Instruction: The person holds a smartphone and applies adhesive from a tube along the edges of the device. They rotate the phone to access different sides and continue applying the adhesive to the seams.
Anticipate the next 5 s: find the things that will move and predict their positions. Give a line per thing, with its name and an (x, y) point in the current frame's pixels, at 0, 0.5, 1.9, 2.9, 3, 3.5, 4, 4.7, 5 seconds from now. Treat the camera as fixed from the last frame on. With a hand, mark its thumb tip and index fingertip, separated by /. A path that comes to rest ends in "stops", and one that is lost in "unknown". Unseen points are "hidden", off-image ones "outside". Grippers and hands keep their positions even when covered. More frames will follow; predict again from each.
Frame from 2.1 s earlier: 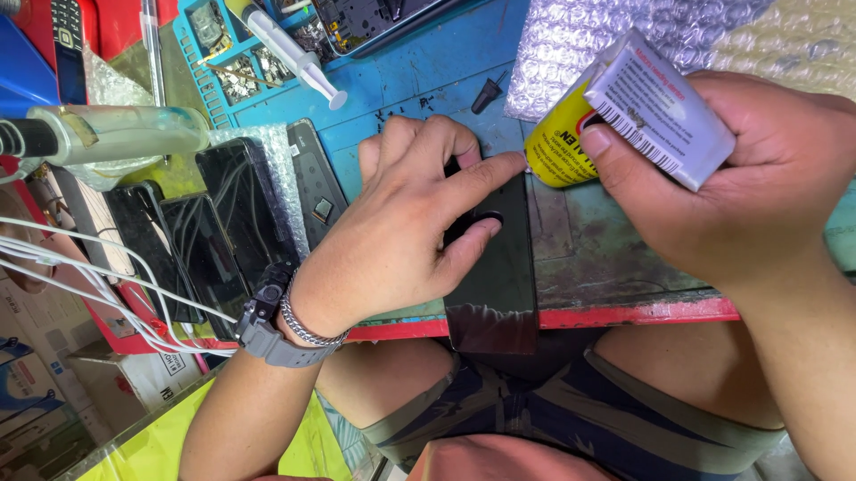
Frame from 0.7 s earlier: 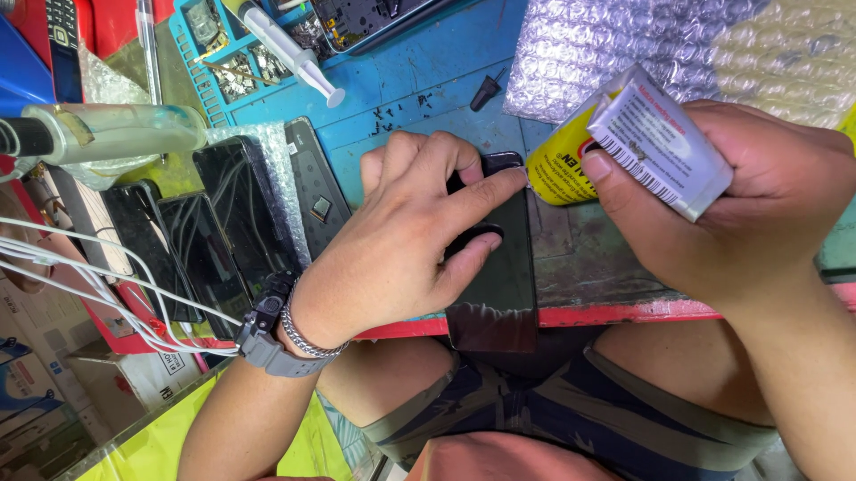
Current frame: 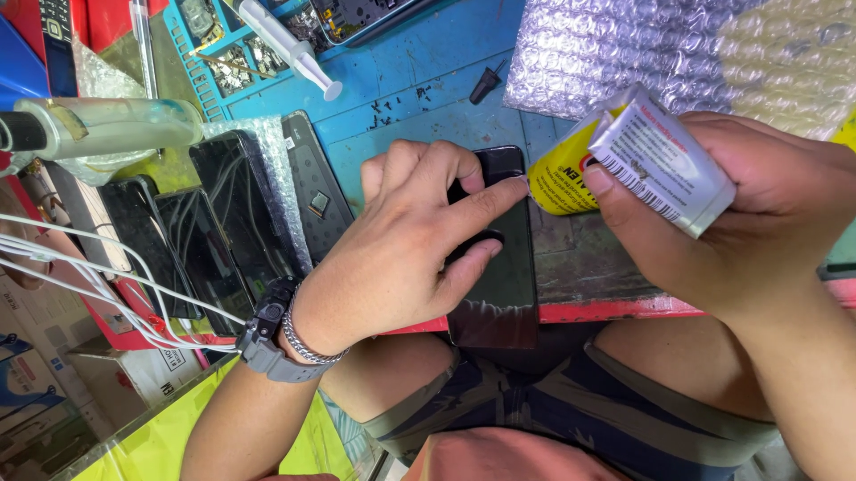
yellow and white adhesive tube: (625, 163) (625, 178) (622, 217) (625, 241) (625, 244) (626, 260) (627, 277) (627, 293) (627, 302)
left hand: (492, 242)/(524, 187) (492, 250)/(524, 199) (495, 269)/(526, 225) (493, 283)/(527, 242) (493, 285)/(527, 244) (489, 292)/(525, 255) (485, 301)/(525, 267) (492, 306)/(528, 278) (491, 307)/(527, 285)
right hand: (593, 154)/(664, 228) (592, 172)/(660, 239) (595, 216)/(630, 236) (598, 244)/(629, 252) (599, 248)/(629, 252) (599, 261)/(635, 262) (595, 279)/(630, 274) (602, 295)/(635, 295) (604, 313)/(635, 295)

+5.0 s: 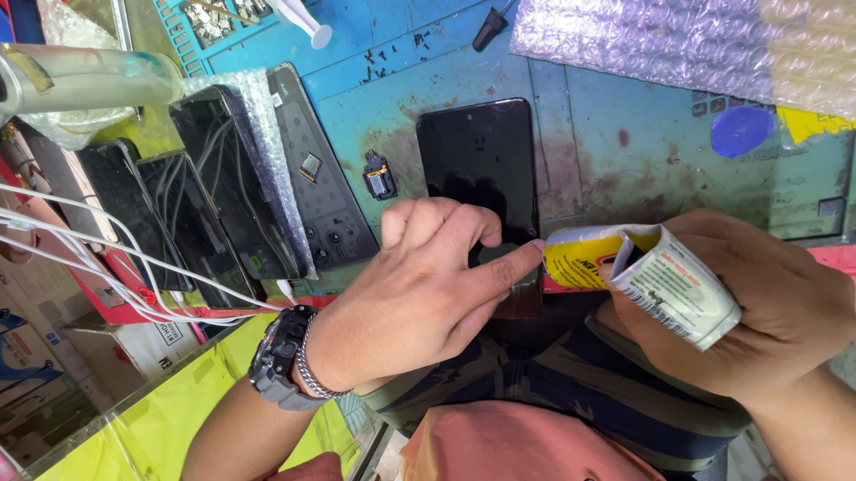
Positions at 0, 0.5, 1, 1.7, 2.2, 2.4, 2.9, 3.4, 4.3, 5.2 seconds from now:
black smartphone: (483, 208) (484, 208) (485, 211) (481, 217) (478, 219) (478, 220) (479, 219) (479, 227) (499, 217) (490, 209)
yellow and white adhesive tube: (639, 271) (640, 283) (641, 295) (643, 307) (643, 315) (643, 321) (641, 331) (795, 366) (706, 345) (675, 339)
left hand: (495, 278)/(533, 254) (500, 287)/(537, 257) (501, 293)/(541, 268) (490, 295)/(543, 280) (493, 304)/(541, 290) (495, 309)/(541, 297) (487, 309)/(541, 305) (488, 319)/(517, 285) (526, 338)/(558, 311) (479, 337)/(443, 366)
right hand: (615, 283)/(648, 264) (617, 290)/(643, 275) (613, 287)/(650, 297) (616, 297)/(639, 299) (618, 306)/(646, 307) (620, 306)/(646, 312) (619, 313)/(638, 315) (767, 394)/(799, 357) (727, 353)/(671, 322) (686, 348)/(642, 336)

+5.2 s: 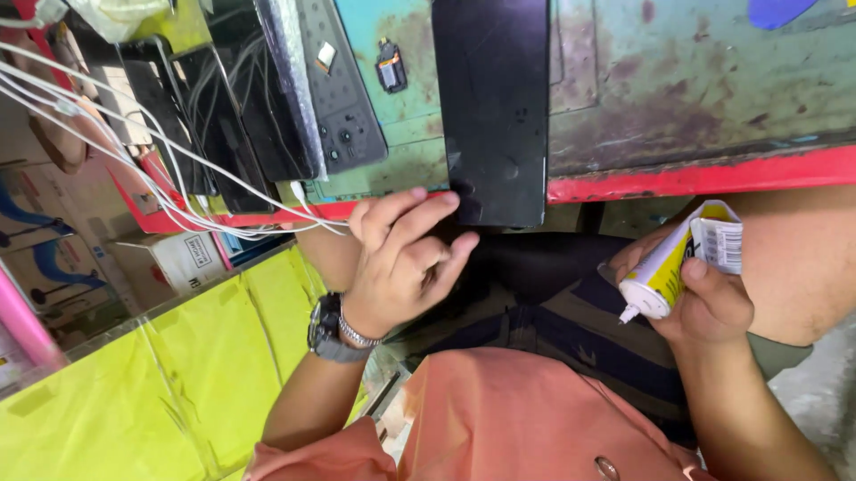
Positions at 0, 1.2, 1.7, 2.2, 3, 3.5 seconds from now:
black smartphone: (494, 100) (464, 133) (458, 140) (495, 112) (580, 151) (560, 133)
yellow and white adhesive tube: (679, 262) (667, 253) (664, 249) (664, 256) (648, 281) (656, 282)
left hand: (472, 239)/(432, 261) (451, 240)/(423, 263) (470, 221)/(406, 171) (560, 95)/(448, 16) (585, 213)/(632, 112) (571, 196)/(612, 90)
right hand: (689, 269)/(645, 260) (677, 260)/(660, 242) (672, 253)/(660, 227) (674, 259)/(659, 231) (662, 283)/(647, 246) (672, 285)/(642, 261)

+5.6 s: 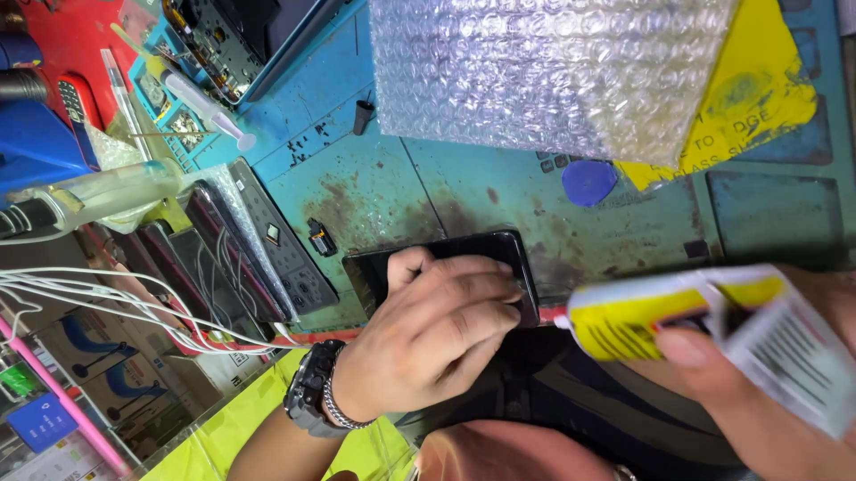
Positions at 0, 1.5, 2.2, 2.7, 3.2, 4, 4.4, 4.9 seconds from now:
yellow and white adhesive tube: (709, 327) (658, 280) (647, 298) (650, 305) (650, 308) (649, 314) (645, 318) (642, 329)
left hand: (508, 331)/(514, 315) (496, 309)/(527, 292) (496, 308)/(529, 300) (497, 307)/(532, 300) (495, 306)/(532, 303) (489, 307)/(533, 306) (493, 310)/(533, 307) (496, 313)/(536, 312)
right hand: (638, 325)/(639, 303) (623, 285)/(640, 256) (607, 300)/(612, 279) (601, 301)/(604, 292) (602, 307)/(636, 326) (595, 312)/(641, 335) (598, 316)/(634, 333) (593, 327)/(639, 342)

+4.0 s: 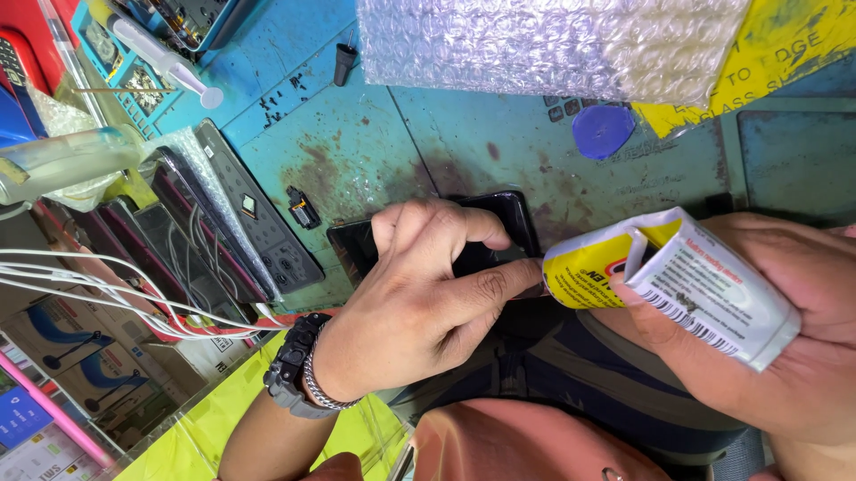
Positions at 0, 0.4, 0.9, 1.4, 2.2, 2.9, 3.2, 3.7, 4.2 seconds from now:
black smartphone: (437, 255) (438, 255) (439, 256) (444, 255) (449, 263) (460, 264) (465, 262) (461, 267) (410, 293)
yellow and white adhesive tube: (667, 278) (664, 283) (662, 294) (706, 280) (691, 183) (700, 207) (700, 231) (699, 216) (817, 190)
left hand: (494, 275)/(542, 273) (498, 279)/(541, 275) (501, 282)/(545, 280) (515, 289)/(515, 265) (521, 301)/(510, 216) (516, 305)/(509, 293) (512, 301)/(520, 290) (520, 302)/(521, 300) (316, 207)/(314, 185)
right hand: (609, 278)/(657, 302) (612, 282)/(650, 300) (609, 294)/(658, 308) (666, 300)/(671, 277) (639, 201)/(657, 156) (643, 229)/(678, 171) (649, 228)/(678, 184) (658, 226)/(678, 187) outside

